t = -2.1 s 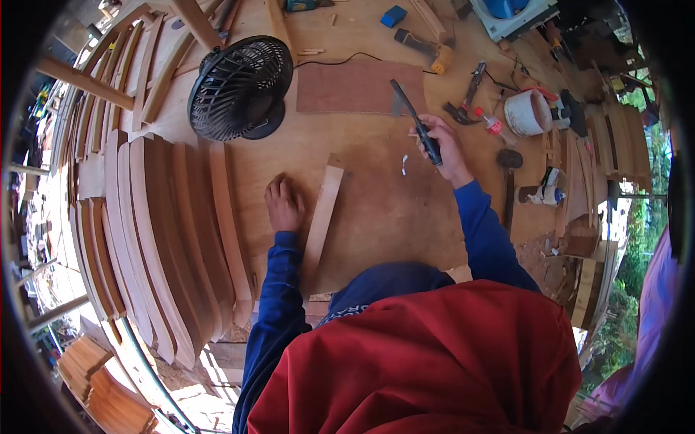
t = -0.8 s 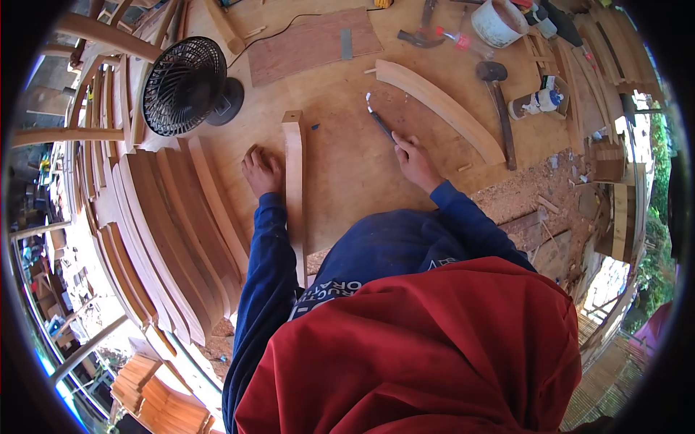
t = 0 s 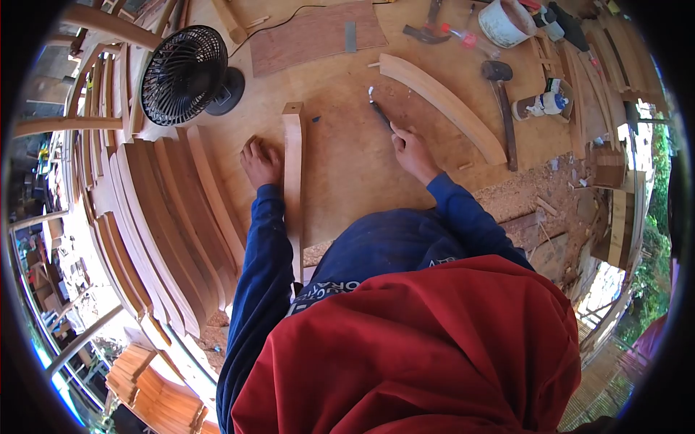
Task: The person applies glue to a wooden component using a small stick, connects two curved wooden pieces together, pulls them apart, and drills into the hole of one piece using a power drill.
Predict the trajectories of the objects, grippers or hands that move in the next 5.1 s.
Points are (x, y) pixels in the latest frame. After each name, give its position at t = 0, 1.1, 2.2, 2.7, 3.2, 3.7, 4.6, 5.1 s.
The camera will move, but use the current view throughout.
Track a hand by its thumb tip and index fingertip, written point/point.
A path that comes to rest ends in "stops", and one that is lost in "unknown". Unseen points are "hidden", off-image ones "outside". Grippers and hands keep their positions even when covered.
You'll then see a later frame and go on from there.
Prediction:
black-handled chisel: (384, 120) (383, 117) (384, 118) (380, 89) (381, 112) (381, 111) (379, 94) (399, 111)
right hand: (396, 138)/(393, 125) (394, 136)/(392, 123) (396, 135)/(393, 124) (391, 108)/(388, 95) (392, 130)/(389, 120) (390, 120)/(387, 119) (389, 107)/(387, 109) (405, 130)/(405, 121)

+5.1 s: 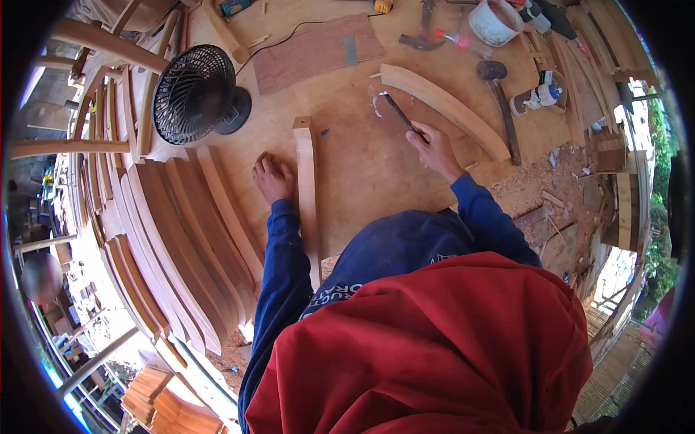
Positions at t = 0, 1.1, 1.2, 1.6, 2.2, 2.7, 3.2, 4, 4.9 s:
black-handled chisel: (404, 117) (534, 176) (534, 176) (566, 170) (503, 218) (531, 199) (517, 188) stops
right hand: (411, 135)/(411, 127) (536, 181)/(536, 186) (536, 181)/(536, 185) (566, 184)/(564, 187) (502, 220)/(501, 221) (529, 196)/(525, 202) (516, 187)/(512, 197) (515, 188)/(516, 195) (515, 190)/(517, 195)

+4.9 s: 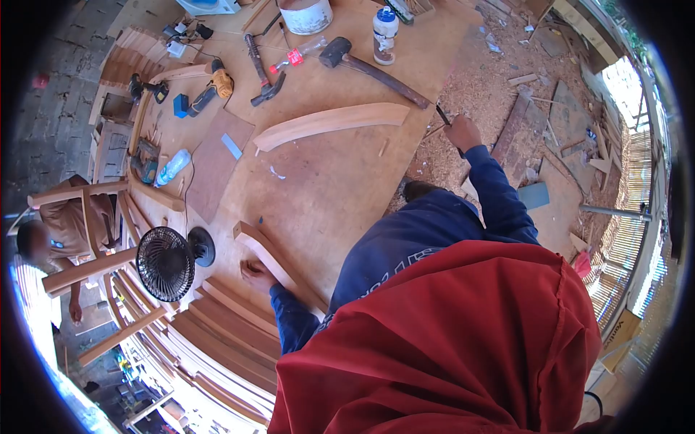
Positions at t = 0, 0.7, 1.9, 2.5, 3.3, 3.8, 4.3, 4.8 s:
black-handled chisel: (448, 124) (455, 117) (451, 109) (456, 111) (371, 120) (271, 97) (192, 120) (196, 119)
left hand: (251, 264)/(242, 261) (251, 263)/(242, 261) (252, 264)/(243, 261) (251, 264)/(242, 261) outside/(175, 371) (245, 351)/(146, 216) (166, 246)/(112, 169) (210, 273)/(123, 236)
right hand: (447, 127)/(455, 128) (456, 116)/(464, 125) (462, 114)/(461, 106) (468, 117)/(469, 113) (372, 134)/(363, 126) (275, 106)/(265, 97) (199, 117)/(187, 113) (350, 126)/(327, 111)

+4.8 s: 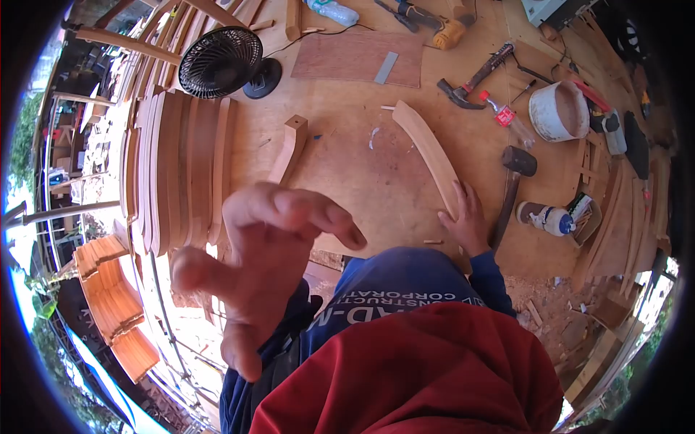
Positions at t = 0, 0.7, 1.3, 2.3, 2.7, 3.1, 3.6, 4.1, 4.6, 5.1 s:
curved wooden rail: (439, 165) (460, 167) (475, 198) (451, 195) (446, 198) (431, 183) (424, 185) (413, 177) (413, 178) (411, 171)
wooden leg with a bent, drilled end: (282, 169) (273, 206) (360, 170) (360, 170) (360, 170) (360, 170) (275, 210) (283, 200) (319, 173) (313, 165)
small wooden dowel: (388, 107) (388, 107) hidden (419, 163) (410, 181) (382, 165) (362, 155) (356, 142) hidden hidden
left hand: (251, 356)/(175, 192) (315, 166)/(307, 153) (384, 120)/(385, 106) (403, 154)/(410, 147) (400, 175)/(407, 160) (374, 171)/(368, 134) (338, 165)/(336, 144) (348, 155)/(342, 133) (349, 156)/(349, 132) (337, 151)/(345, 127)
right hand: (447, 208)/(458, 181) (471, 230)/(489, 195) (496, 280)/(497, 238) (482, 275)/(497, 242) (483, 281)/(497, 247) (467, 255)/(479, 220) (455, 237)/(463, 203) (445, 220)/(450, 188) (446, 220)/(446, 187) (438, 201)/(438, 167)

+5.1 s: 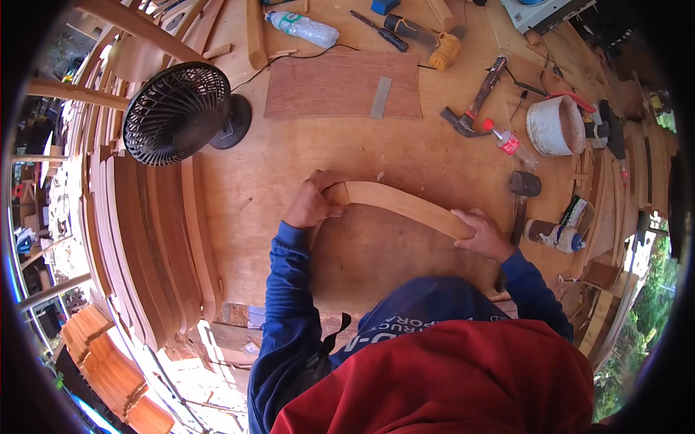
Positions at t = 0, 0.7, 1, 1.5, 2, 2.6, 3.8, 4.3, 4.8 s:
curved wooden rail: (415, 208) (420, 204) (419, 204) (419, 202) (422, 200) (425, 203) (364, 190) stops
right hand: (458, 245)/(453, 209) (401, 212)/(394, 180) (400, 212)/(393, 182) (399, 210)/(391, 179) (369, 202)/(362, 177) (370, 201)/(361, 177) (364, 200)/(354, 177) (360, 202)/(347, 172) (361, 201)/(345, 194)

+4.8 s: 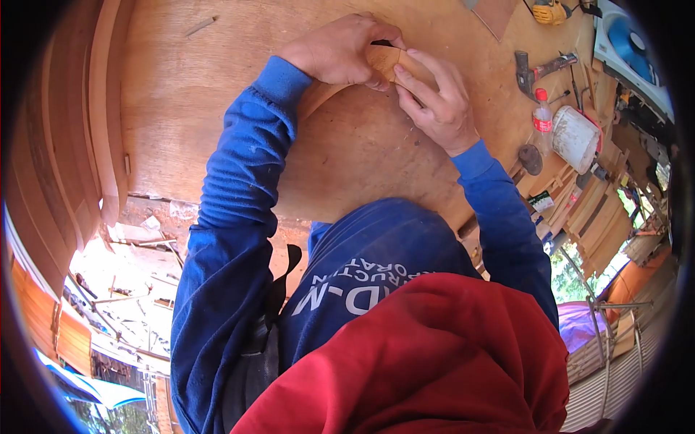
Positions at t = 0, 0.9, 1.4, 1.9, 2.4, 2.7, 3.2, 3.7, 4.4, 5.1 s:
curved wooden rail: (418, 74) (412, 77) (497, 163) (471, 145) (548, 247) (593, 383) hidden hidden outside outside
wooden leg with a bent, drilled end: (317, 98) (317, 96) (318, 107) (307, 113) (290, 109) (319, 227) (499, 249) (507, 322) (580, 345) (563, 338)
left hand: (381, 84)/(396, 47) (386, 85)/(398, 48) (382, 89)/(398, 49) (350, 89)/(338, 32) (331, 84)/(299, 31) (387, 145)/(369, 77) (631, 215)/(638, 173) (627, 328)/(652, 317) unknown
right hand: (407, 87)/(398, 69) (408, 88)/(406, 62) (456, 135)/(483, 113) (476, 196)/(502, 183) (528, 249)/(566, 245) (585, 369)/(607, 389) unknown

